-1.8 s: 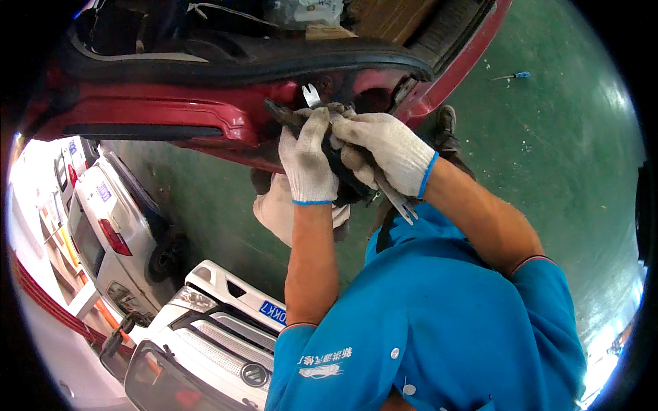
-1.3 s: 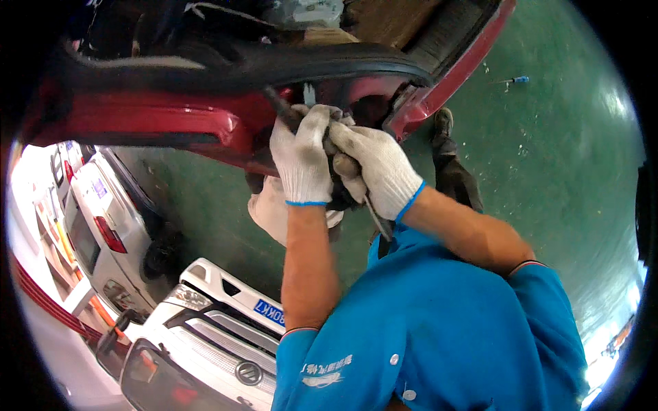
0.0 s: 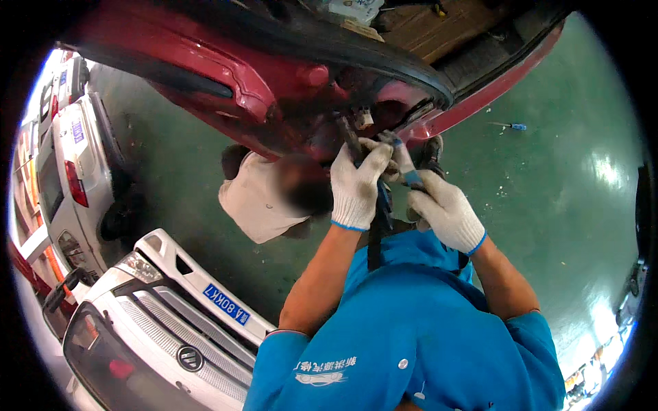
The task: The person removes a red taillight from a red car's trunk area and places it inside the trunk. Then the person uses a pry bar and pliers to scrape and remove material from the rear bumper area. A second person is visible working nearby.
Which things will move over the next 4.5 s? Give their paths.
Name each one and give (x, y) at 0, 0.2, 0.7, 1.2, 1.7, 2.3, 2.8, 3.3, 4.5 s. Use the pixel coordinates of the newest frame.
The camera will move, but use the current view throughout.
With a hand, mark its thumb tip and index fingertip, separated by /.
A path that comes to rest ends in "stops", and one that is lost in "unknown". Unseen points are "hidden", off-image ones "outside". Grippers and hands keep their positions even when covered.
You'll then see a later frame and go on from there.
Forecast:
flat metal pry bar: (409, 173) (399, 184) (415, 125) (472, 137) (423, 96) (412, 86) (496, 92) (441, 138) (404, 147)
pliers with blue and black handles: (367, 173) (363, 183) (335, 185) (339, 189) (339, 185) (338, 179) (340, 185) (341, 184) (366, 193)
left hand: (386, 147)/(383, 149) (379, 162)/(375, 158) (353, 163)/(352, 162) (351, 167)/(352, 169) (353, 165)/(352, 167) (354, 159)/(353, 159) (349, 163)/(348, 163) (354, 160)/(353, 162) (382, 173)/(383, 173)
right hand: (415, 195)/(409, 184) (405, 208)/(401, 183) (434, 154)/(415, 109) (485, 148)/(467, 130) (446, 114)/(427, 82) (436, 103)/(431, 86) (521, 98)/(516, 86) (459, 158)/(461, 155) (419, 176)/(408, 175)

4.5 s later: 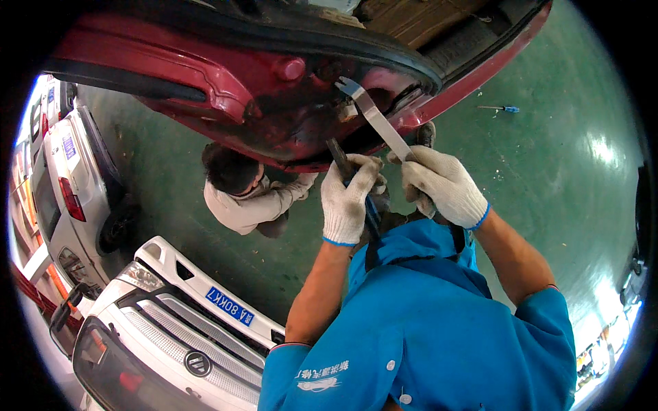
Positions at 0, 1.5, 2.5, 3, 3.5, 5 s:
flat metal pry bar: (392, 137) (476, 92) (459, 70) stops
pliers with blue and black handles: (356, 186) (346, 192) (382, 172) (372, 153) (360, 147) (354, 139)
left hand: (371, 165)/(372, 165) (357, 171)/(356, 171) (383, 147)/(394, 139) (377, 135)/(380, 126) (358, 128)/(370, 117) (343, 113)/(382, 103)
right hand: (409, 166)/(397, 165) (477, 128)/(467, 110) (424, 202)/(401, 193) (388, 205)/(371, 195) (393, 219)/(352, 179) (401, 171)/(361, 170)

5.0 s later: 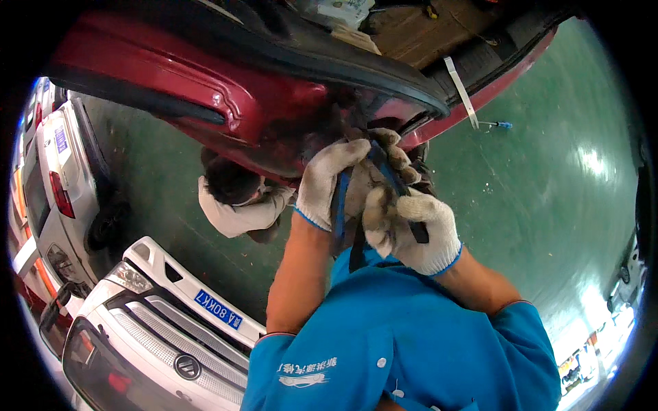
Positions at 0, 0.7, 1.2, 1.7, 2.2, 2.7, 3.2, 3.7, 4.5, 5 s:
pliers with blue and black handles: (366, 167) (358, 164) (358, 166) (361, 160) (351, 164) (355, 173) (361, 176) (370, 190) (368, 170) (362, 168)
left hand: (358, 143)/(395, 133) (360, 155)/(390, 137) (347, 142)/(388, 136) (347, 133)/(386, 128) (341, 138)/(383, 132) (351, 143)/(391, 136) (361, 151)/(395, 141) (376, 163)/(390, 153) (354, 136)/(377, 140) (352, 137)/(376, 144)
right hand: (409, 201)/(369, 196) (417, 229)/(350, 199) (412, 226)/(349, 196) (428, 190)/(320, 209) (405, 204)/(309, 205) (381, 233)/(333, 223) (381, 237)/(341, 216) (377, 254)/(355, 239) (382, 238)/(369, 219) (355, 213)/(351, 214)

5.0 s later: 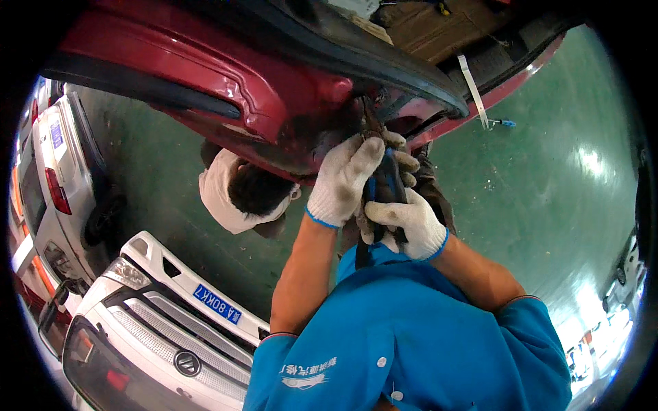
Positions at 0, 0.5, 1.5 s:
pliers with blue and black handles: (380, 167) (412, 225) (375, 155)
left hand: (375, 135)/(395, 143) (427, 215)/(425, 196) (377, 130)/(373, 130)
right hand: (372, 213)/(366, 214) (404, 220)/(390, 214) (378, 208)/(370, 198)

